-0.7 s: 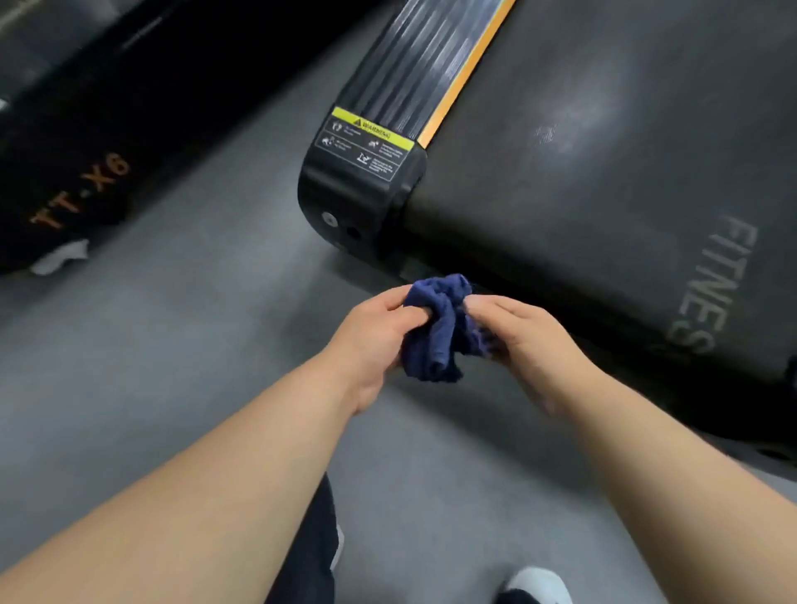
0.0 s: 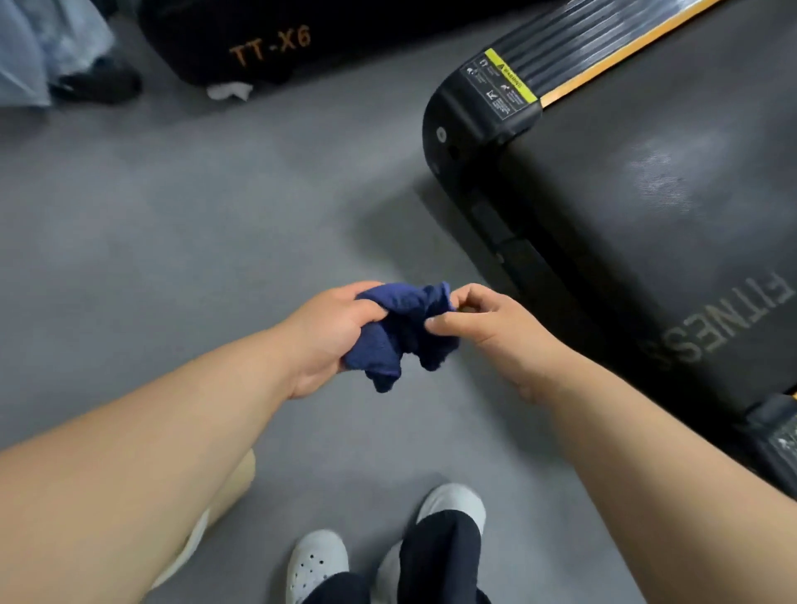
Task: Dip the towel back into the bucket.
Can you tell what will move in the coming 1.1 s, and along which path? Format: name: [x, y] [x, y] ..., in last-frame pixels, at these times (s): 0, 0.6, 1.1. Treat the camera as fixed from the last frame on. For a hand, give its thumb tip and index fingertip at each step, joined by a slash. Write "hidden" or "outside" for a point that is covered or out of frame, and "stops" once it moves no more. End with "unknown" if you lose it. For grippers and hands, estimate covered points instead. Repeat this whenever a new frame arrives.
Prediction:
dark blue towel: [401, 329] [190, 491] [191, 523]
left hand: [378, 317]/[411, 303] [151, 511]/[167, 483] [155, 518]/[170, 511]
right hand: [427, 324]/[439, 320] [214, 498]/[219, 482] [220, 522]/[217, 513]

